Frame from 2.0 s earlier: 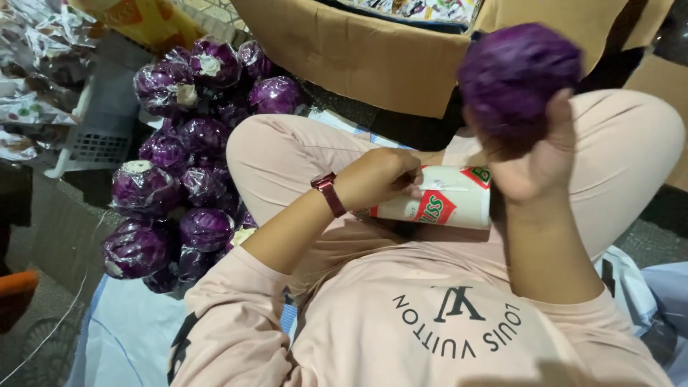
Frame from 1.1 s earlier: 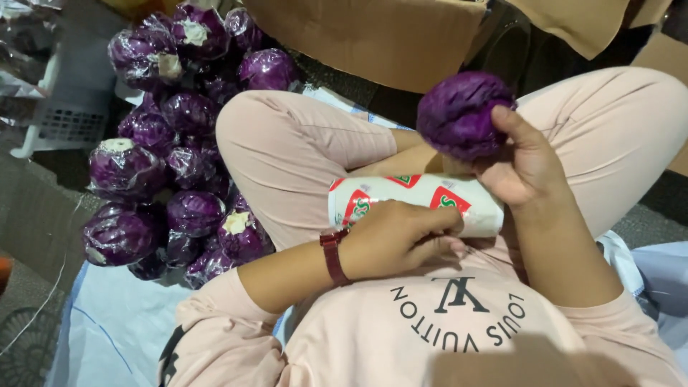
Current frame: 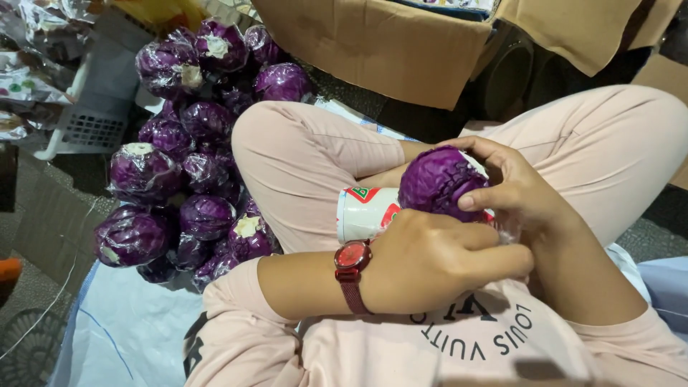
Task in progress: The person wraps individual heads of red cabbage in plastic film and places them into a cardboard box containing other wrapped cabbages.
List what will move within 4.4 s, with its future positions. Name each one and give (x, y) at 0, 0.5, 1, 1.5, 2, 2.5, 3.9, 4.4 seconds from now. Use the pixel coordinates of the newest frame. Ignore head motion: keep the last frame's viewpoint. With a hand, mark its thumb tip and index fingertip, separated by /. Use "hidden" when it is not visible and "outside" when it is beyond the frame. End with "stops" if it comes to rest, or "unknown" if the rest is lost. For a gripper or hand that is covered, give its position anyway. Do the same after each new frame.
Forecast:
red cabbage head: (443, 188) (435, 203) (428, 219) (429, 218) (425, 218) (424, 216) (410, 234) (409, 207)
left hand: (491, 251)/(503, 265) (482, 226)/(493, 222) (453, 167)/(437, 166) (445, 159)/(430, 165) (441, 166)/(425, 169) (436, 174)/(421, 176) (426, 284)/(422, 204) (407, 246)/(397, 156)
right hand: (461, 204)/(439, 152) (485, 237)/(433, 191) (525, 152)/(425, 165) (515, 141)/(437, 140) (458, 168)/(433, 163) (447, 140)/(444, 152) (388, 197)/(383, 197) (428, 255)/(397, 171)

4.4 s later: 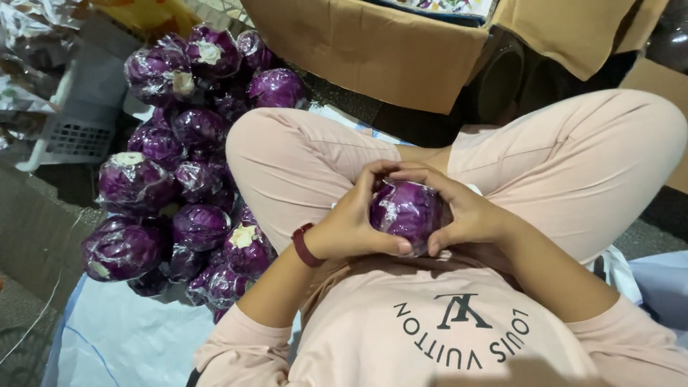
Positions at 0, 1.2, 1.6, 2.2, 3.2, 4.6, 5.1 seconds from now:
red cabbage head: (407, 213) (429, 182) (428, 182) (428, 179) (424, 182) (413, 201) (420, 204)
left hand: (407, 253)/(394, 162) (398, 211)/(399, 207) (370, 172)/(374, 171) (386, 158)/(392, 169) (400, 121)/(405, 133) (427, 156)/(427, 164) (398, 160)/(387, 166)
right hand: (428, 261)/(394, 177) (428, 223)/(450, 141) (425, 215)/(449, 143) (422, 213)/(451, 141) (417, 213)/(440, 145) (418, 236)/(424, 145) (426, 240)/(425, 160)

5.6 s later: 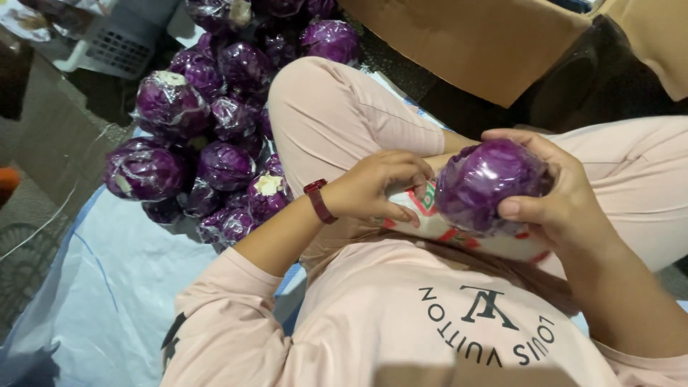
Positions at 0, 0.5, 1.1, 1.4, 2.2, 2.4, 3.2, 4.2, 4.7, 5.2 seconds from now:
red cabbage head: (492, 185) (494, 181) (482, 213) (490, 186) (488, 148) (491, 155) (485, 149) (485, 135) (473, 142) (466, 138)
white Bliss plastic film roll: (468, 224) (480, 212) stops
dark utility knife: hidden hidden hidden hidden hidden hidden hidden hidden (561, 232) (593, 199)
left hand: (419, 227)/(419, 195) (450, 176)/(443, 185) (466, 158)/(462, 168) (440, 133)/(459, 118) (492, 152)/(498, 117) (497, 137)/(480, 118) (481, 158)/(494, 120) (483, 130)/(488, 117) (468, 140)/(470, 128) (460, 137)/(467, 134)
right hand: (502, 210)/(490, 138) (522, 180)/(485, 146) (520, 223)/(467, 172) (531, 171)/(484, 157) (595, 144)/(511, 112) (508, 173)/(502, 109) (678, 186)/(662, 153) (681, 328)/(654, 342) (583, 256)/(566, 234) (580, 228)/(584, 201)

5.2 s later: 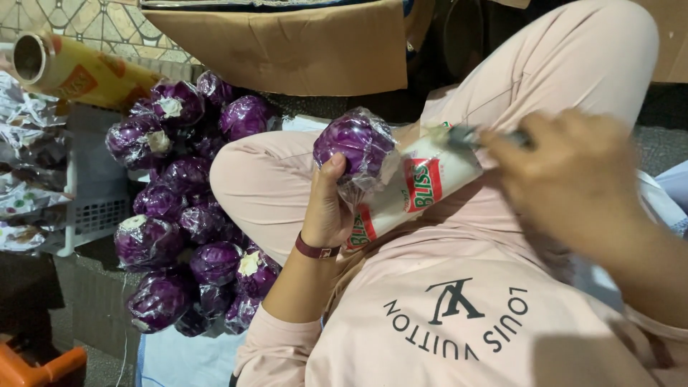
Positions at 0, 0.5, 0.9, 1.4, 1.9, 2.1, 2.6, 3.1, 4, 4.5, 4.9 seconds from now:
red cabbage head: (355, 151) (352, 149) (352, 150) (316, 147) (326, 90) (344, 113) (355, 117) (363, 125) (367, 130) (356, 120) (379, 77)
white Bliss plastic film roll: (409, 188) (409, 188) (409, 188) (396, 194) (396, 202) (403, 199) stops
left hand: (344, 156)/(358, 144) (328, 148)/(352, 142) (326, 153)/(350, 140) (267, 150)/(304, 120) (281, 116)/(309, 62) (322, 136)/(345, 90) (343, 138)/(347, 93) (361, 142)/(355, 90) (360, 148)/(356, 98) (303, 120)/(351, 94) (330, 123)/(354, 82)

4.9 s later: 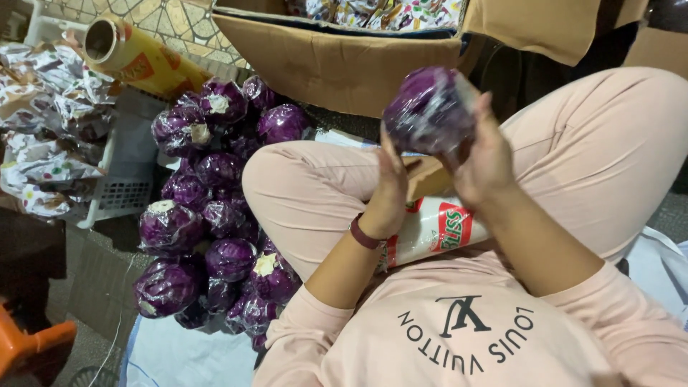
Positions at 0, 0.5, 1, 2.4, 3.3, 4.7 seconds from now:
red cabbage head: (430, 112) (401, 142) (408, 152) (436, 144) (425, 155) (410, 154)
left hand: (378, 146)/(402, 112) (394, 175)/(381, 106) (404, 177)/(387, 123) (370, 170)/(395, 110) (420, 176)/(405, 132) (414, 186)/(380, 129)
right hand: (487, 104)/(450, 83) (472, 113)/(421, 145) (450, 145)/(466, 124) (443, 178)/(453, 113) (466, 133)/(448, 129) (472, 120)/(463, 125)

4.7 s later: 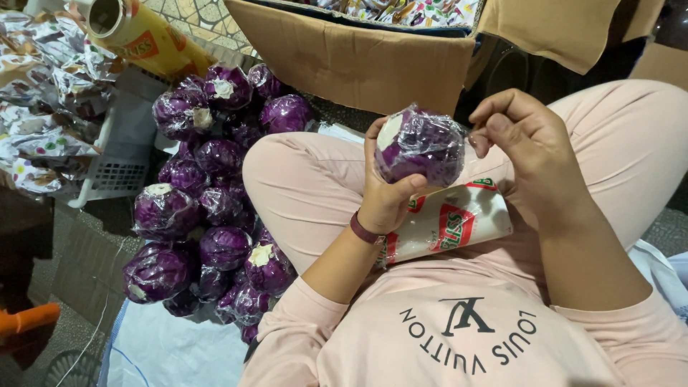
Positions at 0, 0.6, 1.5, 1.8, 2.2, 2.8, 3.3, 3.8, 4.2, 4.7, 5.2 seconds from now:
red cabbage head: (419, 148) (430, 157) (462, 193) (464, 200) (461, 195) (460, 194) (432, 185) (451, 187) (440, 144) (383, 142) (206, 177)
left hand: (422, 180)/(390, 122) (446, 196)/(403, 127) (459, 235)/(454, 151) (463, 245)/(461, 159) (466, 243)/(404, 135) (438, 224)/(438, 157) (396, 168)/(430, 143) (443, 216)/(437, 150) (432, 175)/(402, 120) (364, 144)/(339, 110) (206, 158)/(189, 150)
right hand: (487, 117)/(476, 122) (478, 110)/(499, 151) (510, 115)/(510, 124) (469, 120)/(473, 131) (446, 126)/(452, 140) (445, 140)/(459, 137) (453, 181)/(420, 145) (462, 136)/(431, 127) (467, 104)/(436, 108) (439, 113)/(411, 109) (403, 151)/(400, 138)

